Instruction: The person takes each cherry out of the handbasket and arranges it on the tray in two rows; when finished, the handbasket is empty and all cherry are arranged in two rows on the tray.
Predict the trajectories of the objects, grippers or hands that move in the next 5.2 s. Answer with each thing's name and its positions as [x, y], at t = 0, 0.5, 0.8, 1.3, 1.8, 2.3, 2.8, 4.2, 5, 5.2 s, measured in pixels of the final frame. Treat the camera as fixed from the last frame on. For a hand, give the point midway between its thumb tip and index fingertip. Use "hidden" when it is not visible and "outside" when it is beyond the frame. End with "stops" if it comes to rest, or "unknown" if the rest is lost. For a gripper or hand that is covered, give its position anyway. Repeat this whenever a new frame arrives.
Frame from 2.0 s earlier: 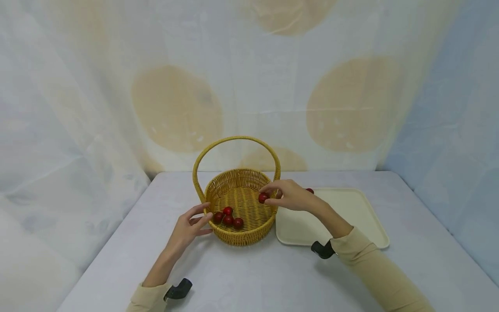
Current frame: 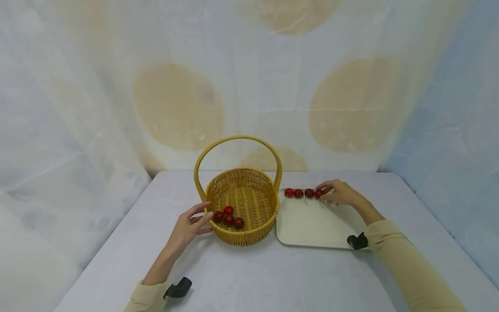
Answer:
right hand: [320, 193] [320, 193] [319, 189] [312, 188] [296, 192] [279, 197] [261, 199] [238, 215] stops

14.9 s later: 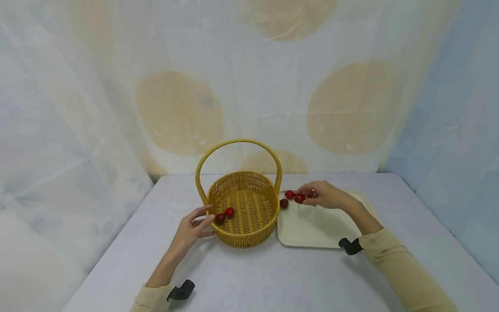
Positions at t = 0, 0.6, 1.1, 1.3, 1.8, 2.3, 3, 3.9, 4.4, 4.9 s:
right hand: [301, 199] [297, 200] [296, 205] [297, 203] [295, 203] [295, 194] [271, 199] [243, 208] [235, 206] [231, 211]

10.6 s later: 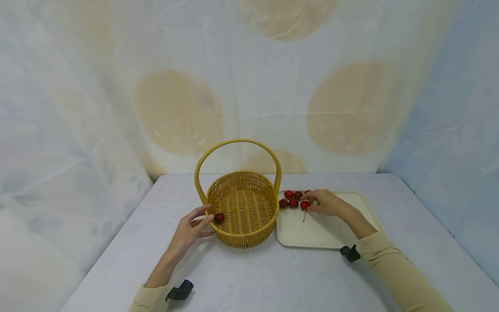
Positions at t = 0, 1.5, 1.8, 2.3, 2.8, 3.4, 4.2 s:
right hand: [305, 204] [263, 203] [249, 209] [234, 215] [226, 216] [220, 213] [218, 218]

